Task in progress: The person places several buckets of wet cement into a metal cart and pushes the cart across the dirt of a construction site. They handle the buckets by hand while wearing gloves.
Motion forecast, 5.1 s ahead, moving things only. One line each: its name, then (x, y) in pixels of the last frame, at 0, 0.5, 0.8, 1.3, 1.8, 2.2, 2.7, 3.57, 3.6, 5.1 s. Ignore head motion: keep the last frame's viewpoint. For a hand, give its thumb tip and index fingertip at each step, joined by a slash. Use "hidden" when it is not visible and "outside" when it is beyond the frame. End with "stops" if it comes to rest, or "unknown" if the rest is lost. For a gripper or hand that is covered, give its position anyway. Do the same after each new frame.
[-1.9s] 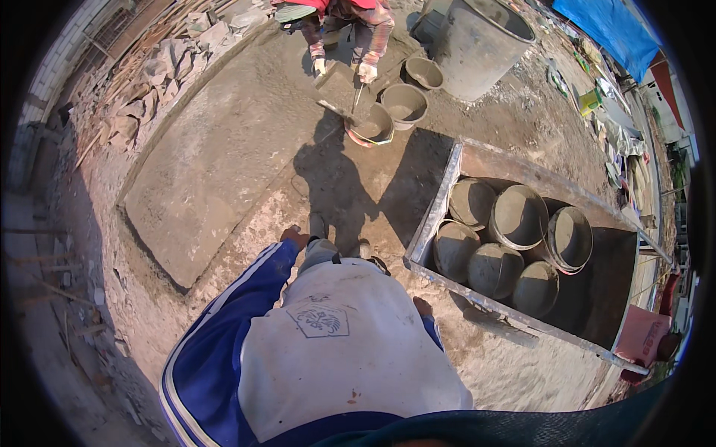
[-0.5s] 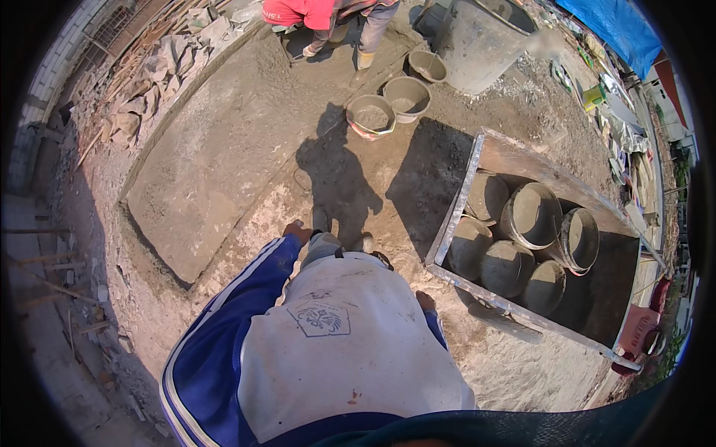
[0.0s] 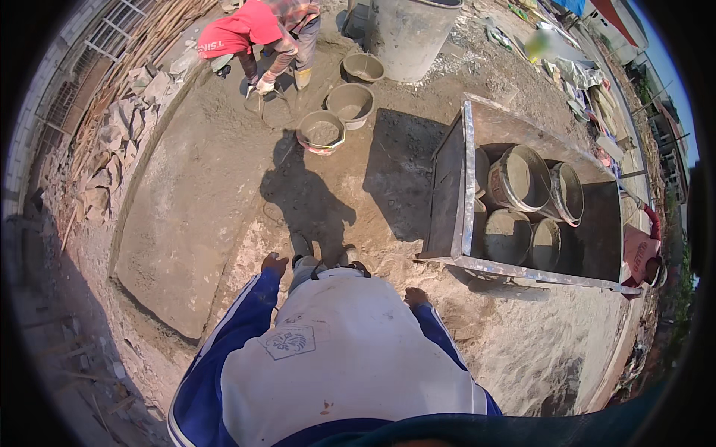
orange-rimmed cement bucket with green handle grip: (321, 132) (321, 132) (321, 132) (321, 132) (321, 132) (321, 132) (308, 128) (340, 232) (342, 240) (608, 351)
left hand: (281, 264)/(271, 259) (266, 266)/(264, 259) (275, 254)/(269, 252) (268, 267)/(258, 264) (276, 229)/(263, 228) (318, 167)/(307, 166) (312, 146)/(299, 148) (330, 240)/(328, 229) (333, 248)/(329, 236) (610, 358)/(610, 344)
right hand: (398, 287)/(398, 289) (383, 283)/(386, 285) (385, 290)/(385, 290) (388, 266)/(390, 263) (449, 198)/(473, 200) (478, 232)/(493, 243) (471, 243)/(484, 250) (350, 272)/(366, 280) (331, 291)/(345, 300) (572, 374)/(567, 363)

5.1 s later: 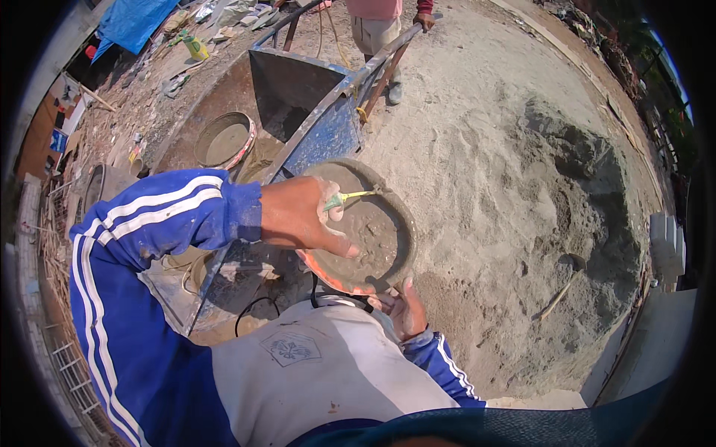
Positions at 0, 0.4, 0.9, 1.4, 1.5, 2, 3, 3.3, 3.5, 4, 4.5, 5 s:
orange-rimmed cement bucket with green handle grip: (356, 227) (300, 64) (267, 56) (268, 52) (271, 65) (303, 126) (298, 140) stops
left hand: (349, 251)/(326, 223) outside/(262, 13) (249, 24)/(241, 38) (269, 36)/(258, 51) (280, 52)/(271, 68) (315, 127)/(307, 138) (314, 234)/(316, 235) (445, 328)/(447, 337) (439, 348)/(444, 351) (358, 397)/(364, 393) (287, 432)/(297, 432) (184, 401)/(189, 402)
right hand: (414, 282)/(390, 274) (367, 56)/(339, 81) (337, 77)/(349, 71) (340, 71)/(346, 68) (341, 72)/(346, 69) (342, 80)/(349, 74) (341, 75)/(346, 71) (329, 83)/(330, 69) (280, 145)/(279, 129) (196, 280)/(191, 263) (172, 317)/(165, 307) (159, 298)/(156, 286)

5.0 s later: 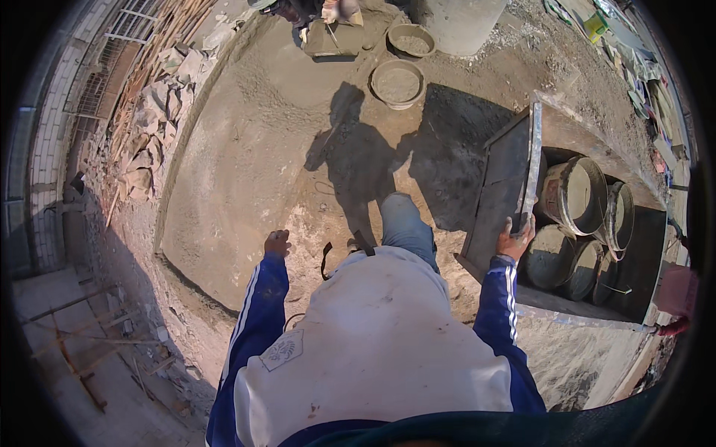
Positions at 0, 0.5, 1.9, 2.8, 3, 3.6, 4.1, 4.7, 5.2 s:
wide grey cement bucket without handle: (397, 84) (397, 84) (409, 82) (605, 57) (645, 82) (685, 205) (654, 256) (638, 244) (633, 228)
left hand: (286, 231)/(286, 233) (295, 152)/(295, 155) (387, 66)/(382, 69) (601, 29)/(601, 40) (648, 60)/(646, 72) unknown
right hand: (511, 220)/(529, 216) (416, 95)/(422, 91) (427, 103)/(426, 110) (621, 96)/(616, 95) (651, 128)/(647, 128) (671, 243)/(669, 241) (627, 292)/(623, 287) (619, 277)/(617, 274) (612, 256)/(609, 254)

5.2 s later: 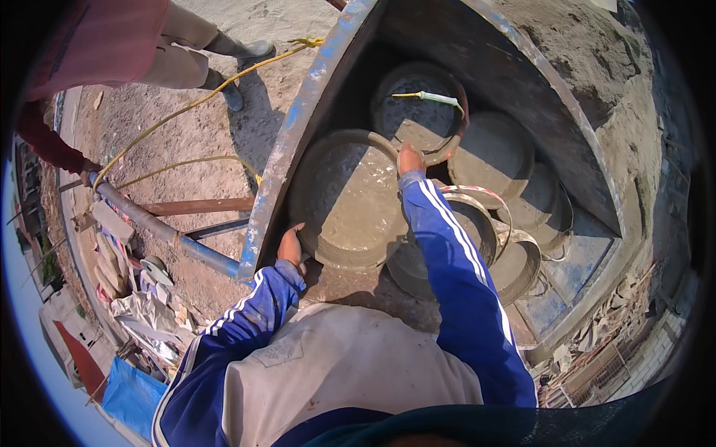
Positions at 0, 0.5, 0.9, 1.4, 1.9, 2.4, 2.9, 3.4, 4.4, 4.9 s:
wide grey cement bucket without handle: (351, 199) (352, 189) (350, 188) (352, 187) (351, 185) (354, 183) (349, 183) (342, 181) (373, 221) (373, 221)
left hand: (300, 223)/(308, 225) (301, 203)/(305, 205) (298, 197)/(299, 199) (301, 191)/(303, 192) (299, 193)/(301, 193) (340, 178)/(329, 178) (377, 134)/(357, 126) (363, 130)/(336, 121) (405, 153)/(397, 120) (429, 314)/(422, 284)
right hand: (403, 148)/(403, 148) (398, 141)/(399, 146) (392, 147)/(393, 150) (420, 195)/(421, 195) (399, 196)/(419, 189) (412, 163)/(435, 157) (406, 321)/(419, 315) (409, 316)/(417, 314) (403, 317)/(415, 314) (404, 368)/(412, 369)

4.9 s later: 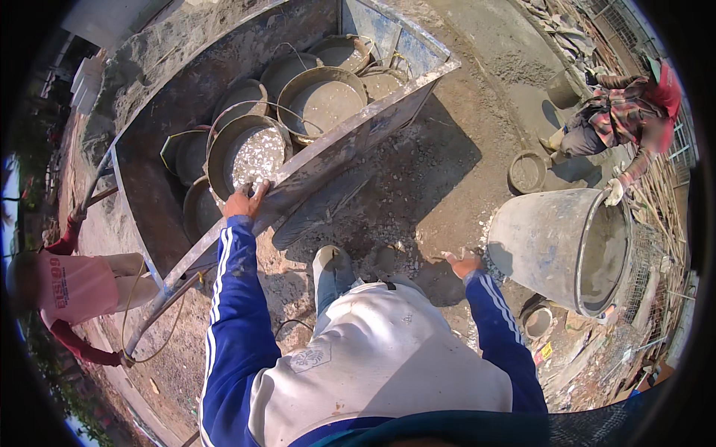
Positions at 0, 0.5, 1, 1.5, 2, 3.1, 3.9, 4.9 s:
left hand: (267, 185)/(249, 186) (247, 180)/(230, 190) (392, 56)/(372, 46) (554, 69)/(548, 59) (591, 161)/(594, 161) (575, 290)/(580, 278) (547, 372)/(544, 364) outside
right hand: (448, 256)/(467, 248) (473, 280)/(477, 280) (560, 158)/(561, 168) (584, 211)/(588, 223) (433, 229)/(420, 231) (436, 358)/(427, 361) outside (416, 411)/(414, 403)

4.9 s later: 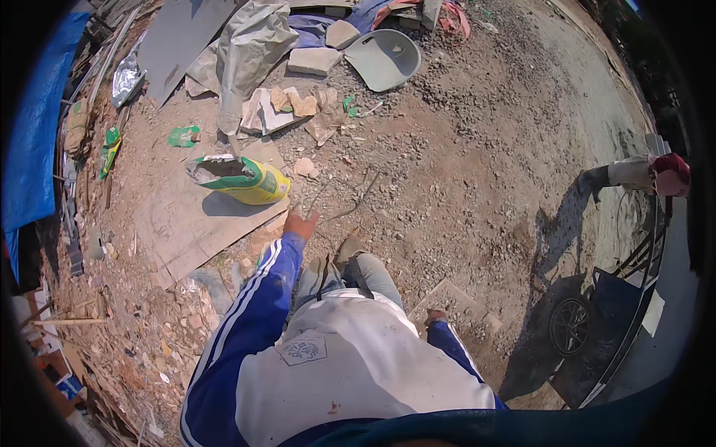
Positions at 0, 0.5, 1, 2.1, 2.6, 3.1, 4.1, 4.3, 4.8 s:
pale grey plastic chair seat: (384, 59) (384, 59) (399, 73) (592, 370) (588, 408) (612, 382) (599, 366) (601, 373) (602, 372)
left hand: (317, 218)/(296, 210) (390, 131)/(375, 113) (391, 121)/(379, 114) (599, 330)/(588, 330) (589, 388)/(588, 386) (606, 371)/(605, 369) (595, 355)/(593, 353) (598, 365)/(593, 361) (582, 391)/(589, 383)
right hand: (427, 307)/(432, 307) (415, 124)/(425, 129) (419, 100)/(420, 110) (561, 386)/(549, 386) (559, 424)/(554, 423) (573, 422)/(568, 421) (541, 428)/(536, 427) (532, 426)/(527, 427) (500, 427)/(491, 428)

